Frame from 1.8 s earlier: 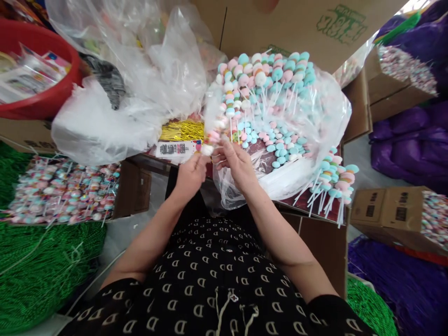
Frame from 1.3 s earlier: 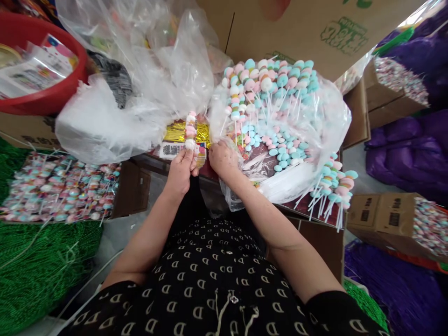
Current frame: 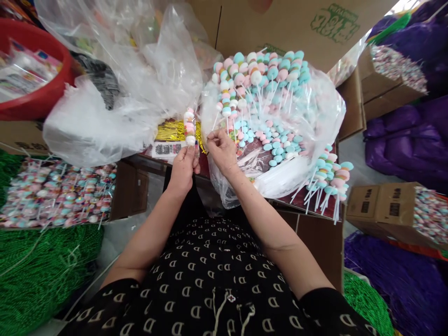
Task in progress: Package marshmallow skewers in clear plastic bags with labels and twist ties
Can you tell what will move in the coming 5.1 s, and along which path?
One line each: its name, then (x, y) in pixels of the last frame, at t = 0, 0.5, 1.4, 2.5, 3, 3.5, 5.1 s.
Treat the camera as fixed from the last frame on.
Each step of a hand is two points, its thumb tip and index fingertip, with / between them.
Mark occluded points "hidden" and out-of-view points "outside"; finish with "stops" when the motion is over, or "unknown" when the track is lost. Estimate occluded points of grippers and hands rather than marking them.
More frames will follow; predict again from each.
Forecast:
wrapped pink and white marshmallow skewer: (190, 128) (196, 130) (201, 130) (215, 136) (230, 147) (233, 150) (227, 143)
gold twist tie: (202, 143) (203, 150) (205, 155) (211, 156) (218, 168) (221, 171) (218, 165)
left hand: (196, 144)/(193, 154) (201, 146)/(198, 158) (201, 146)/(199, 161) (214, 148)/(204, 164) (222, 167)/(218, 178) (224, 167)/(219, 182) (222, 169)/(217, 175)
right hand: (209, 142)/(207, 140) (204, 141)/(203, 141) (209, 160)/(203, 158) (214, 157)/(211, 160) (219, 166)/(218, 163) (223, 169)/(220, 170) (219, 163)/(221, 167)

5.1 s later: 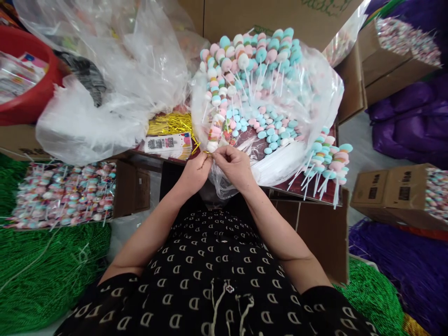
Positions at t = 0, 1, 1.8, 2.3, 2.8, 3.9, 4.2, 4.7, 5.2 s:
wrapped pink and white marshmallow skewer: (216, 132) (220, 137) (230, 147) (228, 136) (226, 134) (224, 136) (225, 135) (221, 135) (219, 134)
gold twist tie: (209, 155) (211, 156) (217, 167) (217, 160) (215, 154) (216, 152) (216, 152) (214, 152) (212, 150)
left hand: (214, 159)/(208, 165) (207, 153)/(206, 168) (223, 154)/(211, 177) (220, 144)/(216, 170) (216, 146)/(210, 163) (218, 151)/(216, 157) (217, 151)/(214, 157) (218, 147)/(214, 156) (215, 150)/(211, 155)
right hand: (209, 153)/(212, 157) (211, 158)/(214, 165) (220, 162)/(211, 151) (218, 155)/(218, 159) (217, 151)/(217, 160) (222, 154)/(221, 160) (222, 154)/(222, 161) (218, 160)/(213, 147) (216, 155)/(210, 151)

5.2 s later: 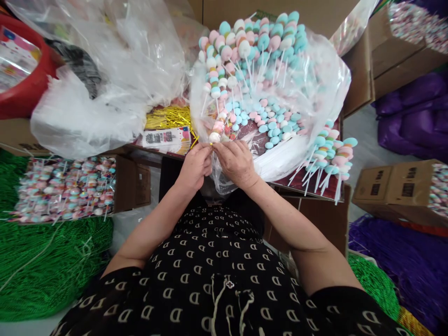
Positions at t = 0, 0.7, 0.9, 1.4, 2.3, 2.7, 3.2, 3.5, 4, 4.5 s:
wrapped pink and white marshmallow skewer: (218, 128) (222, 124) (231, 125) (222, 165) (206, 137) (209, 162) (327, 218) hidden hidden hidden
gold twist tie: (211, 145) (213, 145) (213, 147) (212, 150) (210, 156) (264, 193) (305, 221) hidden hidden hidden
left hand: (214, 144)/(209, 150) (215, 144)/(212, 153) (216, 146)/(215, 150) (205, 145)/(202, 119) (202, 133)/(213, 163) (226, 176)/(226, 172) (243, 173)/(246, 165) (238, 173)/(240, 169) (182, 135)/(181, 131) (171, 131)/(171, 133)
right hand: (215, 150)/(209, 146) (220, 147)/(217, 150) (215, 146)/(221, 153) (217, 139)/(221, 145) (215, 152)/(209, 159) (225, 168)/(225, 169) (311, 219)/(306, 228) unknown

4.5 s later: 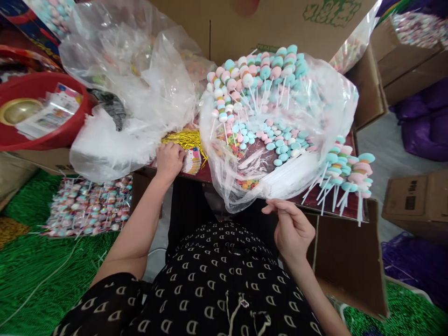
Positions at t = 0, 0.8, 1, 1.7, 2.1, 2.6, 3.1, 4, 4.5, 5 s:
small clear bag with printed label: (188, 159) (188, 159) (187, 159) (198, 154) (237, 170) (274, 181) (305, 188) (284, 177) (274, 183) (268, 191)
blue, pink and white marshmallow skewer: hidden hidden hidden hidden hidden (347, 160) (364, 159) (335, 172) (294, 190) (306, 190)
left hand: (183, 152)/(183, 153) (180, 147)/(181, 149) (185, 155)/(180, 151) (194, 148)/(194, 153) (229, 169)/(225, 168) (248, 181)/(239, 185) (259, 182)/(248, 192) (239, 174)/(233, 181) (235, 178)/(232, 183) (238, 184)/(232, 189)
right hand: (279, 207)/(273, 206) (250, 201)/(240, 201) (249, 202)/(238, 200) (230, 175)/(225, 167) (236, 163)/(237, 170) (265, 173)/(260, 185) (321, 186)/(308, 184) (337, 199)/(329, 195) (324, 206)/(312, 202) (328, 207)/(318, 205)

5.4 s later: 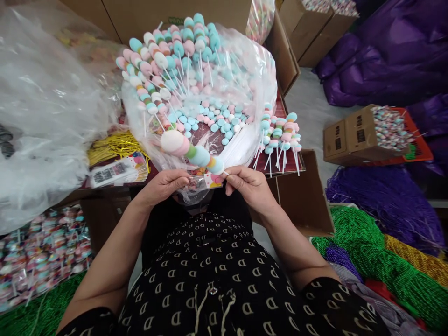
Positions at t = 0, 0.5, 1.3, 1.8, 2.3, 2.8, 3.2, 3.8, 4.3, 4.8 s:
small clear bag with printed label: (202, 181) (196, 171) (188, 174) (193, 178) (195, 182) (193, 178) (192, 179) (193, 179) (193, 180) (191, 183)
blue, pink and white marshmallow skewer: (193, 153) (202, 144) (223, 174) (227, 178) (227, 182) (226, 181) (224, 181) (226, 176) (224, 180) (222, 183)
left hand: (190, 179)/(190, 187) (181, 172)/(183, 178) (171, 174)/(178, 178) (177, 177)/(180, 183) (180, 178)/(177, 185) (177, 176)/(174, 182) (176, 178)/(176, 183) (178, 181)/(178, 183) stops
right hand: (226, 175)/(220, 179) (226, 177)/(221, 182) (252, 177)/(247, 180) (255, 179)/(253, 180) (257, 179)/(253, 181) (258, 181)/(253, 183) (257, 180)/(253, 181) (256, 178)/(253, 179) (255, 181)/(254, 188) (250, 182)/(249, 184)

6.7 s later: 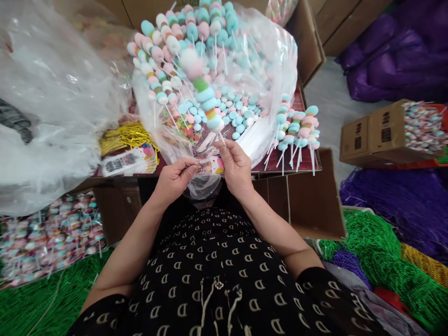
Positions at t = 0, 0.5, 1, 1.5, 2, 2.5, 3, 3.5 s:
small clear bag with printed label: (209, 166) (184, 162) (200, 172) (206, 164) (210, 167) stops
blue, pink and white marshmallow skewer: (203, 91) (226, 156) (189, 156) (219, 114) (213, 117) stops
left hand: (199, 167)/(197, 170) (172, 157)/(169, 169) (195, 165)/(190, 176) (192, 169)/(191, 173) (197, 171)/(196, 174) (196, 171)/(196, 172) stops
right hand: (218, 146)/(211, 146) (252, 176)/(243, 178) (228, 169)/(219, 169) (235, 156)/(229, 157) (232, 155)/(225, 158) stops

